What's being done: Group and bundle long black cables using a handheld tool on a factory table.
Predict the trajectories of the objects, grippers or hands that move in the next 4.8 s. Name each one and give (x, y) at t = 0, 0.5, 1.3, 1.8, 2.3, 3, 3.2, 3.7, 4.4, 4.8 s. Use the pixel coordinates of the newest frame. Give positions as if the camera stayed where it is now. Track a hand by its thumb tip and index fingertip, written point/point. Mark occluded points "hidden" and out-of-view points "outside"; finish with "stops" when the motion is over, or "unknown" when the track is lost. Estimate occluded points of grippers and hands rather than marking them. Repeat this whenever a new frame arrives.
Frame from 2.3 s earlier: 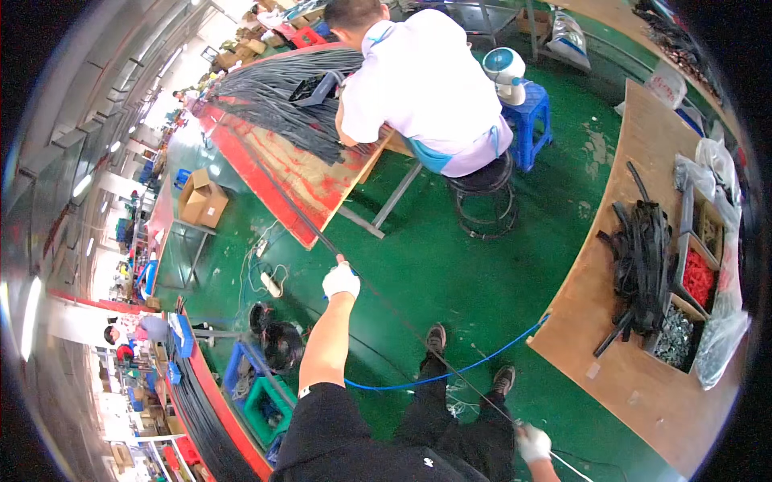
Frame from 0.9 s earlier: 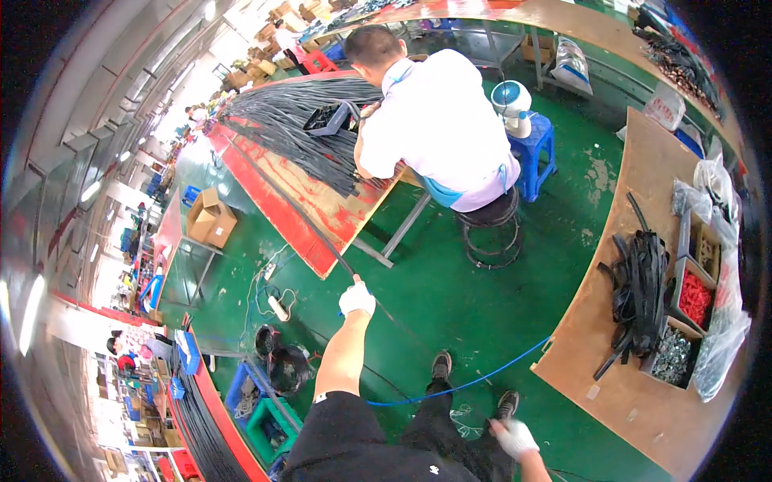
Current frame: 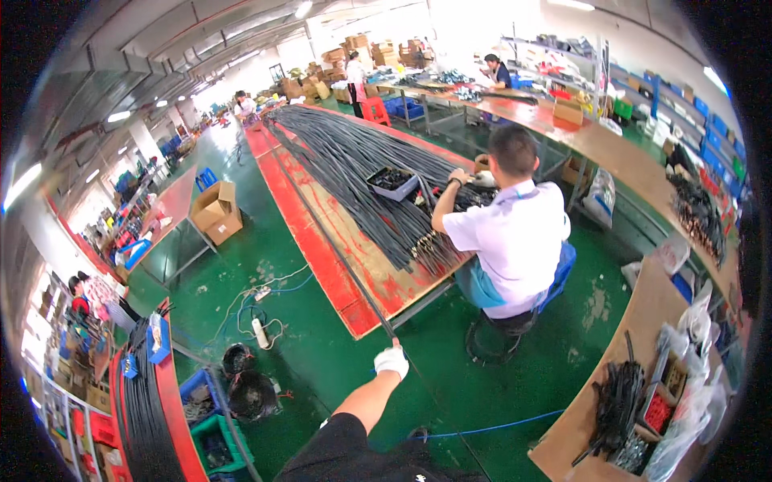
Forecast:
long black cable sleeve: (321, 229) (314, 226) (330, 215) (330, 214) (329, 222) (329, 223) (321, 221) stops
long thin pull rod: (452, 424) (430, 359) (435, 359) (423, 319) (424, 336) (425, 345) hidden hidden hidden hidden
left hand: (400, 357)/(393, 339) (401, 341)/(394, 321) (410, 330)/(401, 316) (415, 324)/(406, 308) (412, 327)/(403, 314) (413, 336)/(407, 323) (402, 325)/(394, 312) (395, 324)/(389, 313) (391, 324)/(383, 304) (384, 325)/(373, 304)
right hand: outside (442, 374)/(447, 382) (449, 372)/(443, 379) (422, 325)/(423, 332) (424, 337)/(424, 342) (423, 344)/(423, 349) (411, 331)/(412, 335) (397, 323)/(397, 325) (388, 314)/(387, 317) (381, 315)/(381, 319)

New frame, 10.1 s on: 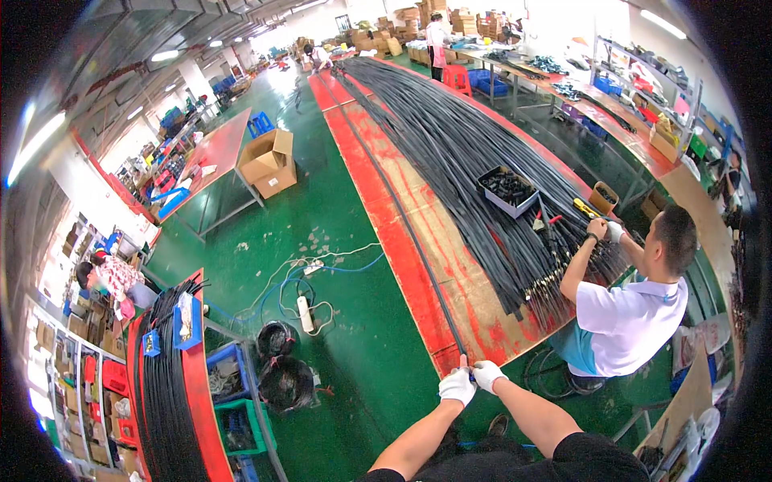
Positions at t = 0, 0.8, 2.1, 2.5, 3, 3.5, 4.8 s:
long black cable sleeve: (414, 241) (418, 248) (428, 250) (425, 249) (423, 248) (428, 251) (421, 249)
long thin pull rod: hidden (477, 393) (476, 394) (474, 397) (480, 407) (472, 388) (493, 437)
right hand: (469, 369)/(471, 372) (479, 399)/(482, 401) (481, 403)/(475, 408) (478, 401)/(472, 406) (484, 416)/(479, 424) (475, 395)/(468, 402) (476, 386)/(471, 390)

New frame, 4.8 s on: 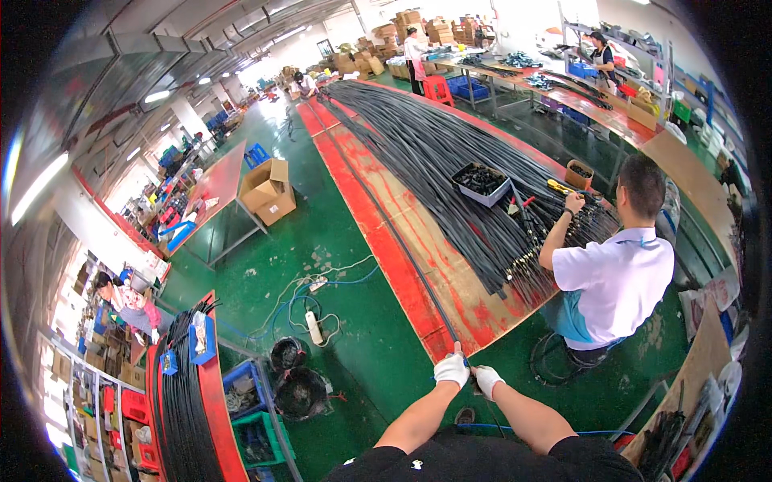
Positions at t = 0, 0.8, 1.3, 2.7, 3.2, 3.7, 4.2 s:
long black cable sleeve: (401, 243) (402, 243) (399, 240) (411, 236) (414, 244) stops
long thin pull rod: (493, 417) hidden hidden (468, 357) (497, 432) (488, 410) (495, 421)
blue air gun with hose: (466, 361) (453, 346) (450, 339) (458, 338) (453, 340) (461, 346) (456, 341)
left hand: (465, 363)/(455, 343) (455, 351)/(440, 326) (452, 345)/(439, 322) (456, 337)/(448, 320) (452, 341)/(443, 324) (461, 351)/(450, 327) (454, 344)/(445, 324)
right hand: (470, 367)/(466, 372) (458, 349)/(457, 353) (456, 345)/(454, 351) (471, 355)/(466, 361) outside (482, 371)/(475, 381) (530, 476)/(530, 480)

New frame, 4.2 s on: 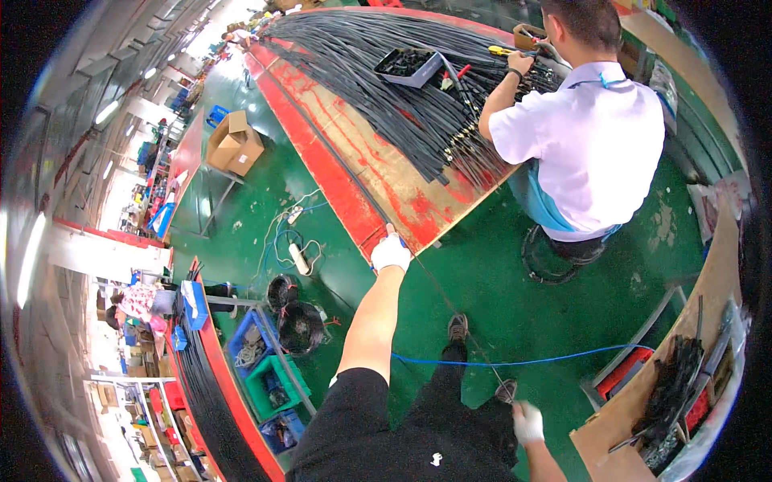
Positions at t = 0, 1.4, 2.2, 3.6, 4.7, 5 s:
long black cable sleeve: (330, 147) (328, 163) (333, 153) (326, 167) (338, 167) (349, 176)
long thin pull rod: (468, 334) (480, 334) (484, 352) (470, 340) (466, 326) (447, 295)
blue air gun with hose: (403, 243) (412, 258) (407, 251) (405, 263) (409, 270) (415, 271)
left hand: (399, 247)/(387, 225) (408, 260)/(398, 241) (405, 253)/(395, 235) (406, 265)/(390, 243) (407, 273)/(391, 248) (415, 280)/(399, 251)
right hand: (514, 405)/(517, 408) (531, 407)/(530, 414) (540, 445)/(540, 448) (490, 364)/(489, 361) (494, 362)/(493, 364) (464, 316)/(468, 325)

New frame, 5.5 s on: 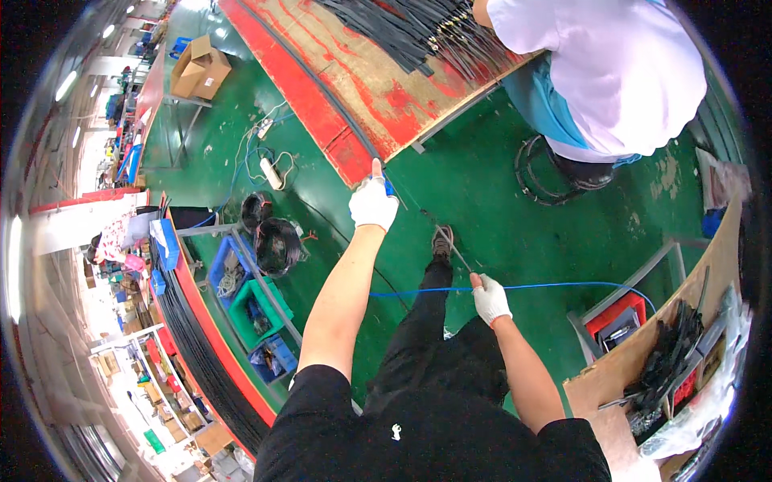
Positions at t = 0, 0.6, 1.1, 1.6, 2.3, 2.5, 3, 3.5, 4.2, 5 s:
long black cable sleeve: (316, 80) (320, 86) (316, 84) (328, 105) (329, 109) stops
long thin pull rod: (455, 249) (455, 265) (457, 280) (465, 253) (402, 186) (391, 180) (396, 174) (388, 172) (398, 184) hidden
blue air gun with hose: (388, 188) (392, 191) (377, 184) (389, 211) (383, 216) (383, 216) (387, 215) stops
left hand: (389, 195)/(372, 160) (391, 197)/(375, 163) (379, 191)/(361, 157) (388, 218)/(379, 184) (387, 227)/(373, 187) (388, 227)/(374, 187) (390, 222)/(375, 186) (391, 225)/(375, 189) (391, 224)/(377, 189) (393, 222)/(379, 183)
right hand: (474, 275)/(476, 286) (476, 292)/(477, 298) (478, 306)/(480, 312) (484, 278)/(484, 283) (402, 201)/(399, 198) (391, 197)/(392, 193) (397, 202)/(394, 195) (393, 205)/(393, 197) (402, 224)/(400, 213) (442, 204)/(442, 196)

